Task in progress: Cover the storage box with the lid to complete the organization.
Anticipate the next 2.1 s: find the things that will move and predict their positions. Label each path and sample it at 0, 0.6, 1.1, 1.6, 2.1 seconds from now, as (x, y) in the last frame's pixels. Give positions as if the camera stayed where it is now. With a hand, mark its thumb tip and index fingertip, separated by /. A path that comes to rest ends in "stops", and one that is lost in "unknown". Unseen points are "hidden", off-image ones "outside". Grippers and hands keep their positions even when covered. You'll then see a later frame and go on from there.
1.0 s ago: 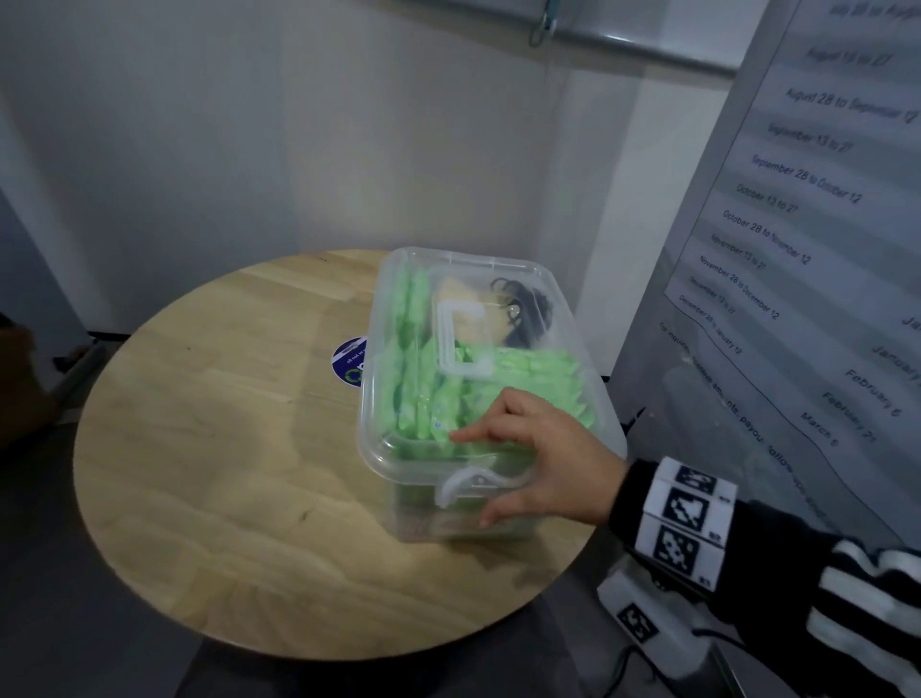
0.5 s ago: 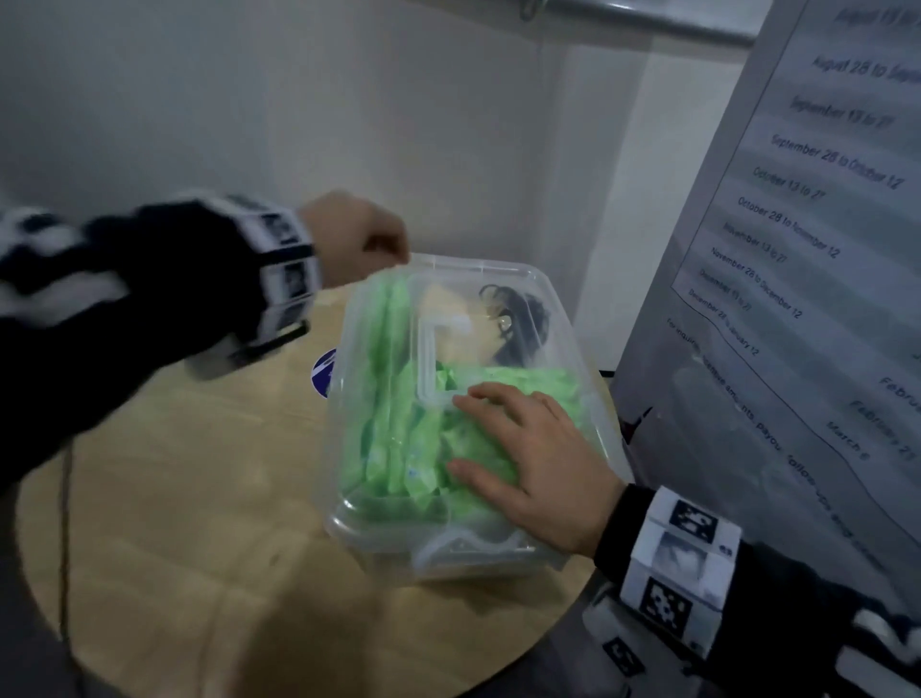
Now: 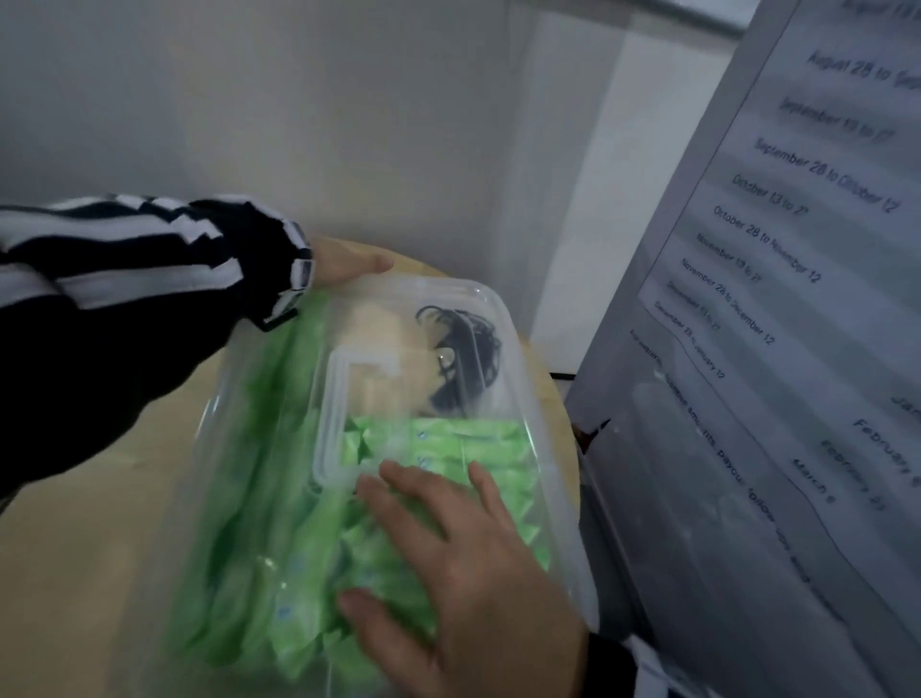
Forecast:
clear plastic lid with latches: (381, 468) (375, 465) (377, 457) (381, 451) (381, 445)
left hand: (389, 261)/(352, 250) (397, 294)/(378, 288) (366, 277)/(376, 258) (311, 383)/(307, 326) (298, 381)/(299, 331)
right hand: (337, 594)/(361, 484) (340, 573)/(359, 488) (338, 603)/(347, 476) (334, 619)/(347, 482) (345, 560)/(361, 462)

